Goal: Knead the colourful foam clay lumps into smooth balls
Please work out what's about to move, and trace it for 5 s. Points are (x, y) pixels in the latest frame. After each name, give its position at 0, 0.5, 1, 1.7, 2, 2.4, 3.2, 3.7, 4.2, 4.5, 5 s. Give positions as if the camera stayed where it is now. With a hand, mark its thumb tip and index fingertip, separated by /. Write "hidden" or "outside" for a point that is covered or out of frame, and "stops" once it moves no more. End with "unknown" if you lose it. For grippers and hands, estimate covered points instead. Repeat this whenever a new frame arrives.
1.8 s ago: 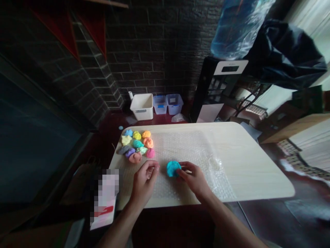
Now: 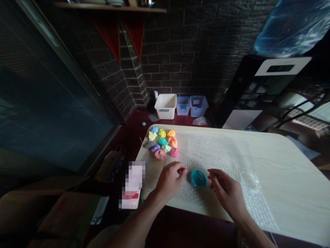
light blue clay lump: (155, 130) (155, 130) (155, 130) (155, 130) (155, 130) (155, 130) (153, 119) (182, 153) (196, 172) (191, 172) (189, 176)
left hand: (185, 171)/(188, 173) (186, 172)/(189, 176) (186, 172)/(189, 177) (185, 155)/(189, 154) (175, 116)/(174, 113) (158, 127)/(157, 124) (158, 121)/(156, 117) (195, 154)/(187, 151) (211, 177)/(199, 173) (198, 177)/(196, 170) (197, 182)/(194, 172)
right hand: (210, 174)/(207, 173) (210, 174)/(206, 173) (210, 174)/(206, 173) (210, 173)/(206, 172) (211, 172)/(207, 171) (214, 173)/(209, 172) (213, 174)/(208, 173) (218, 169)/(208, 170) (220, 169)/(211, 175) (215, 176)/(210, 179) (198, 180)/(194, 178)

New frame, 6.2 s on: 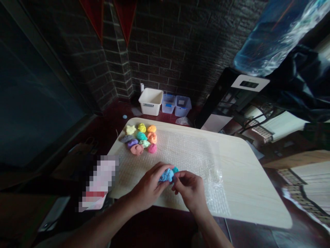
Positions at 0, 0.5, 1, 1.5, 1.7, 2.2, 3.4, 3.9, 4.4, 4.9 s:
light blue clay lump: (167, 176) (164, 172) (162, 173) (167, 176) (167, 178) (162, 172) (162, 175) (153, 164) stops
left hand: (169, 180)/(175, 169) (170, 176)/(172, 164) (169, 180)/(171, 168) (168, 179)/(175, 175) (168, 180)/(176, 178) (169, 179)/(170, 169) (167, 179)/(172, 173) (162, 167)/(162, 161) stops
right hand: (172, 176)/(171, 180) (173, 179)/(170, 177) (173, 182)/(169, 184) (171, 174)/(171, 181) (172, 175)/(173, 183) (171, 179)/(169, 176) (171, 172)/(169, 184) (179, 166)/(176, 171) (179, 167)/(179, 170) (178, 168)/(176, 173)

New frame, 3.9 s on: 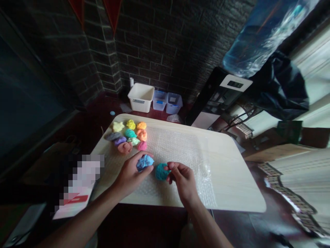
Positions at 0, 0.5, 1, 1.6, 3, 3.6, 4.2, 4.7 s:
right hand: (172, 163)/(169, 168) (172, 164)/(172, 167) (171, 165)/(169, 170) (169, 165)/(168, 168) (167, 165)/(165, 170) (164, 169)/(165, 172) (168, 165)/(167, 167) (165, 169)/(160, 167)

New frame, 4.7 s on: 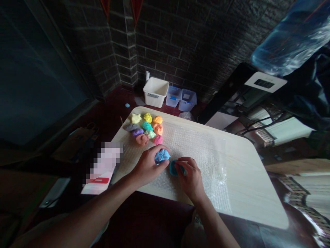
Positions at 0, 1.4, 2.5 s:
light blue clay lump: (162, 156) (160, 155) (169, 163)
left hand: (167, 161)/(169, 154) (168, 160)/(167, 153) (175, 171)/(177, 166)
right hand: (178, 165)/(174, 163) (179, 167)/(173, 163) (179, 170)/(176, 170)

